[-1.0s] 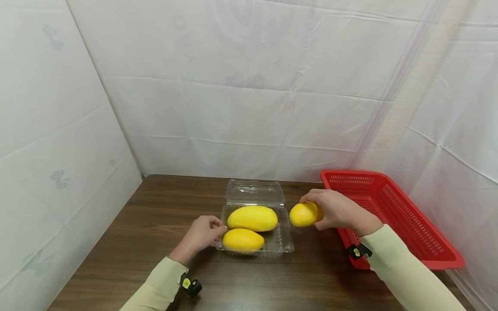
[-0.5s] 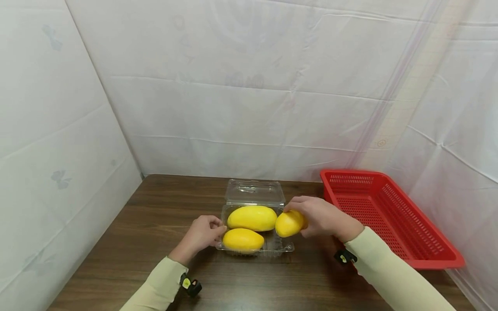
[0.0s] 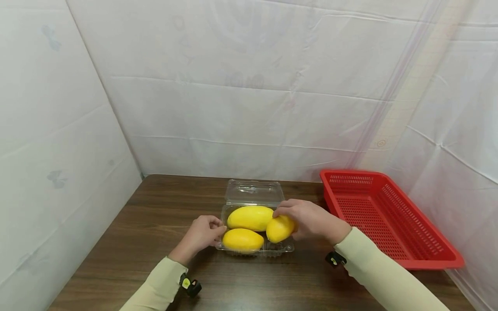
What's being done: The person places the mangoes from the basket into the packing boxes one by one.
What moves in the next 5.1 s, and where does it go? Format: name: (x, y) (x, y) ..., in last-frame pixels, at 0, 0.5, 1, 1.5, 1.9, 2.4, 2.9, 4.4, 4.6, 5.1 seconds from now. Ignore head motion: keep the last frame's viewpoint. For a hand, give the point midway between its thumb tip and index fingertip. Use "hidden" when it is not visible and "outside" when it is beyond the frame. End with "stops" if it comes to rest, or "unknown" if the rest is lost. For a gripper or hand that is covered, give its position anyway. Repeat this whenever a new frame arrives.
left hand: (218, 230) (218, 230) (218, 230) (218, 230) (218, 230) (218, 230) (217, 224) (220, 204) stops
right hand: (277, 229) (273, 229) (270, 234) (269, 235) (272, 234) (272, 238) (275, 218) (276, 206) stops

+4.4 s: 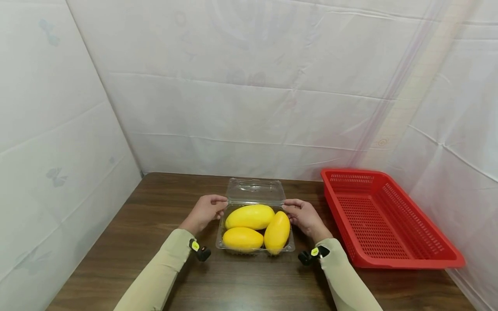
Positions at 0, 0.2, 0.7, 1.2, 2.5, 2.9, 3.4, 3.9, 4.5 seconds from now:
left hand: (221, 203) (221, 203) (220, 203) (221, 202) (219, 203) (219, 204) (217, 205) (220, 219) (217, 220)
right hand: (276, 205) (277, 205) (278, 205) (278, 205) (281, 206) (282, 207) (282, 205) (282, 221) (283, 222)

